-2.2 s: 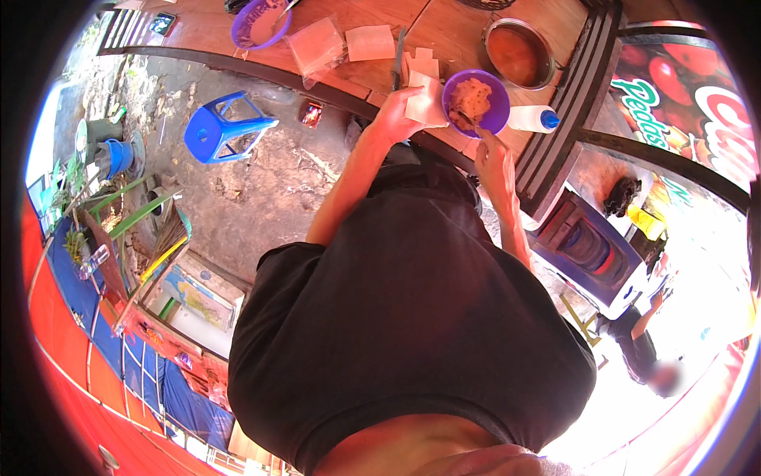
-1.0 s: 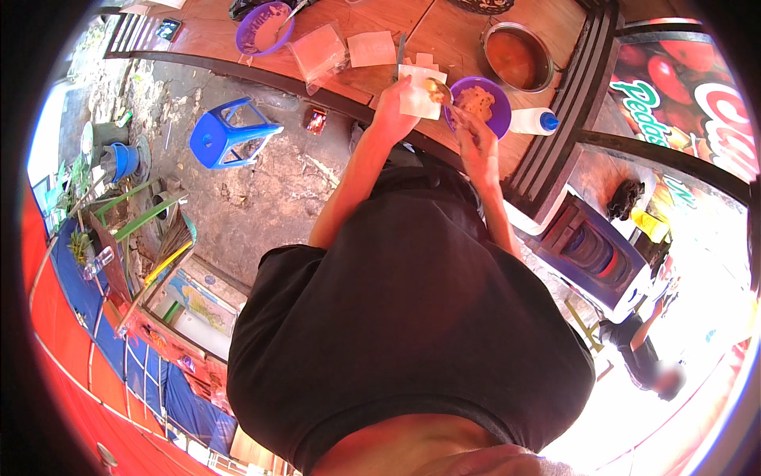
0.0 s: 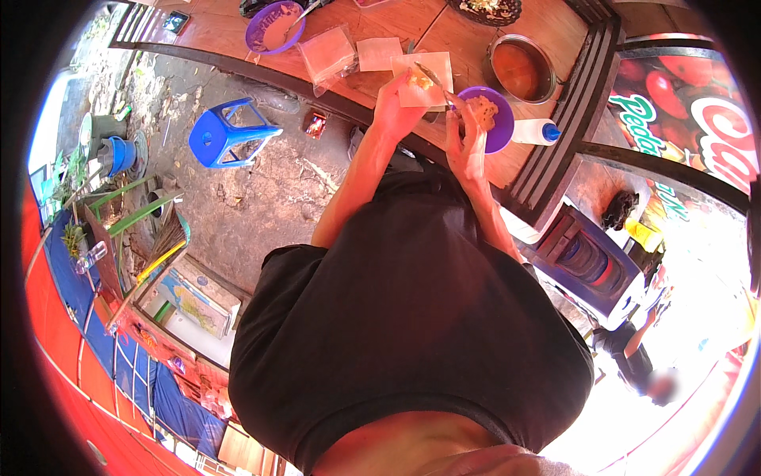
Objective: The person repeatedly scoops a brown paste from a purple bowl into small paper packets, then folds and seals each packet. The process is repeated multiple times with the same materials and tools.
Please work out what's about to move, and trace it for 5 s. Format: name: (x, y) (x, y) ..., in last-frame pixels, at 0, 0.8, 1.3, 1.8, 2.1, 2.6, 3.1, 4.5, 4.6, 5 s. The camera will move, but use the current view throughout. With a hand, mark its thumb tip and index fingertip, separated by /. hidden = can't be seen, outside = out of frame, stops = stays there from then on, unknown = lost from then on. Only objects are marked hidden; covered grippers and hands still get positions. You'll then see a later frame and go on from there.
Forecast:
square pale wrapper sheet: (422, 80) (421, 75) (420, 76) (422, 75) (417, 76) (419, 74) (421, 74) (415, 73) (416, 79) (423, 102)
metal spoon: (439, 87) (437, 87) (437, 85) (439, 85) (444, 84) (438, 87) (431, 88) (472, 90) (482, 103) (485, 141)
left hand: (406, 72)/(423, 58) (399, 64)/(418, 57) (403, 65)/(420, 61) (411, 70)/(422, 65) (404, 67)/(421, 60) (397, 63)/(421, 58) (397, 62)/(418, 55) (387, 62)/(412, 53) (392, 64)/(416, 57) (410, 83)/(427, 82)
right hand: (453, 116)/(450, 95) (456, 116)/(451, 101) (457, 117)/(453, 100) (456, 114)/(454, 96) (457, 111)/(456, 97) (447, 111)/(449, 97) (443, 111)/(439, 93) (485, 117)/(479, 107) (496, 125)/(493, 117) (496, 153)/(495, 143)

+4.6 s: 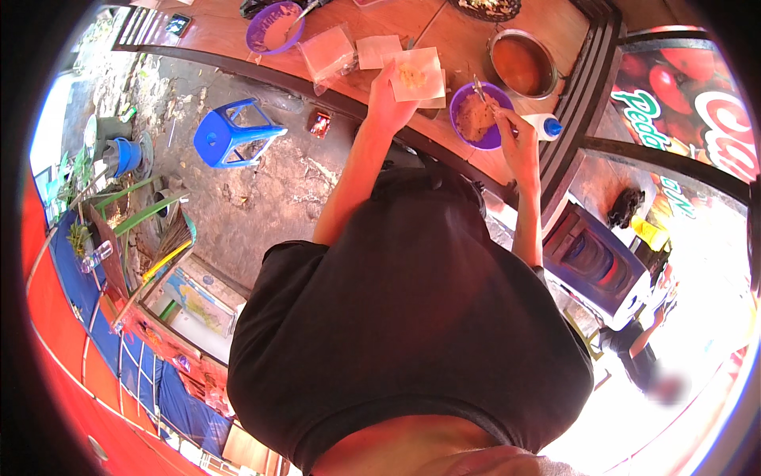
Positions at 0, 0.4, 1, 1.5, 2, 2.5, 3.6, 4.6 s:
square pale wrapper sheet: (416, 75) (424, 98) (426, 104) (426, 101) (434, 91) (429, 88) (419, 87) (422, 75)
metal spoon: (483, 99) (487, 137) (481, 140) (475, 141) (446, 100) (474, 97) (468, 108) (429, 100)
left hand: (391, 61)/(415, 54) (411, 80)/(428, 79) (413, 87)/(431, 85) (412, 84)/(433, 82) (412, 72)/(436, 67) (404, 69)/(431, 64) (390, 75)/(413, 67) (408, 71)/(422, 63)
right hand: (497, 120)/(494, 112) (498, 148)/(498, 139) (498, 155)/(492, 141) (486, 154)/(484, 145) (462, 126)/(461, 121) (482, 129)/(482, 118) (481, 132)/(478, 118) (443, 125)/(442, 115)

